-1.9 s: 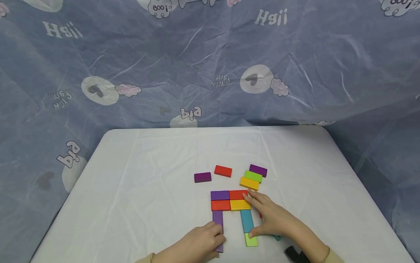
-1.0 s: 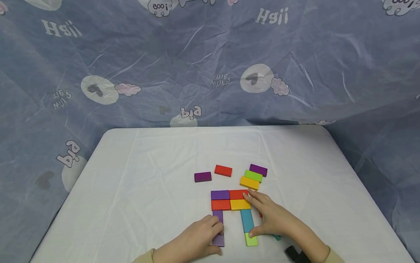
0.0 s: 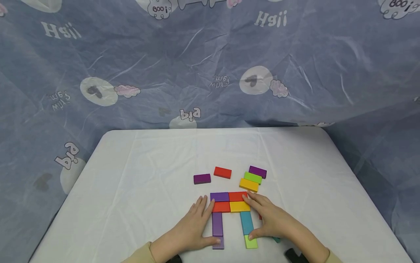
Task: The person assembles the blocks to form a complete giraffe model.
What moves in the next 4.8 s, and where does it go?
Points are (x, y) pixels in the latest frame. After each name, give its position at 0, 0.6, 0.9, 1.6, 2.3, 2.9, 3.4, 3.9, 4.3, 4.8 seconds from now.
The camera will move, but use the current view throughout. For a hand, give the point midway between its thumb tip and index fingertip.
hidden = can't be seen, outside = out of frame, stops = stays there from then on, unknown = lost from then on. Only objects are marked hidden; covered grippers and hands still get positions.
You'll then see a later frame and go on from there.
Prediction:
right hand: (248, 217) (248, 217) (249, 216) (263, 193) (260, 191) (257, 197) stops

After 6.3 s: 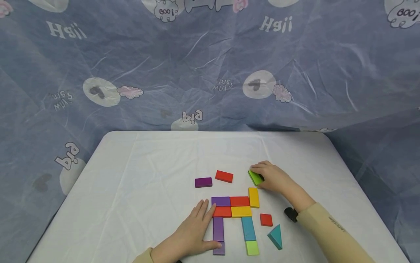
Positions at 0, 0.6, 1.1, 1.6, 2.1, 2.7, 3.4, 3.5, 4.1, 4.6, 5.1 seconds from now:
dark purple rectangular block: (261, 173) (261, 173) (261, 173) (261, 173) (261, 173) (261, 173) (263, 173) (262, 171) (256, 163) (250, 164) (249, 164)
right hand: (259, 178) (256, 174) (254, 178) (255, 180) (255, 181) (256, 180) (267, 173) (266, 171) (260, 163) (255, 164) (253, 166)

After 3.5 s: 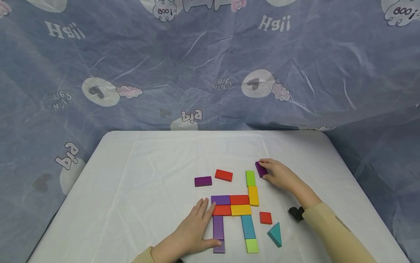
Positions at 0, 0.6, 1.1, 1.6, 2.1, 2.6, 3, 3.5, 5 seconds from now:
dark purple rectangular block: (261, 169) (255, 161) (249, 162) stops
right hand: (265, 170) (259, 162) (254, 163) (253, 165) (252, 165) (252, 178) (254, 182) unknown

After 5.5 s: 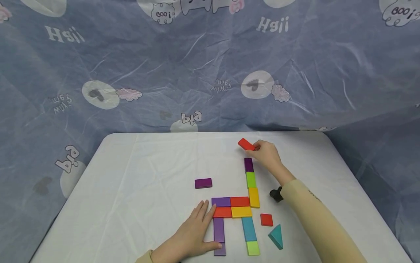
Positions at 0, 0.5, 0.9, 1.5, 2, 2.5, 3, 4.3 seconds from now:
red rectangular block: (247, 145) (255, 150) (255, 151) (248, 149) (248, 150) stops
right hand: (254, 151) (262, 157) (259, 149) (254, 151) (253, 154) (252, 155) (252, 154) (266, 222)

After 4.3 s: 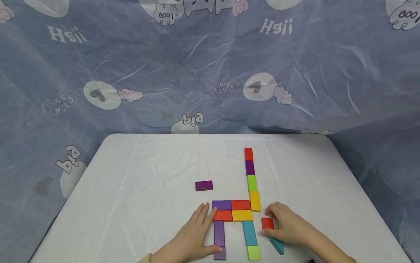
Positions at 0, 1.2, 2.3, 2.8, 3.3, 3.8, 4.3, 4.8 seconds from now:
small red square block: (268, 224) (267, 158) (259, 149) (255, 146) (248, 145) stops
right hand: (267, 226) (271, 161) (265, 152) (259, 149) (254, 149) (254, 149) (254, 150) (256, 155)

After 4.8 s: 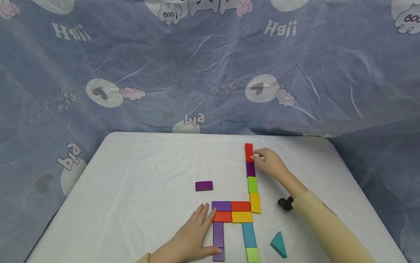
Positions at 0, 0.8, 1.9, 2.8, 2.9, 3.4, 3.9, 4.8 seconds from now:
teal triangular block: (279, 244) (279, 242) (278, 183) (269, 166) (269, 166) (266, 156) (262, 148) (260, 146)
right hand: (258, 156) (277, 245) (278, 186) (271, 172) (269, 173) (264, 164) (262, 154) (261, 151)

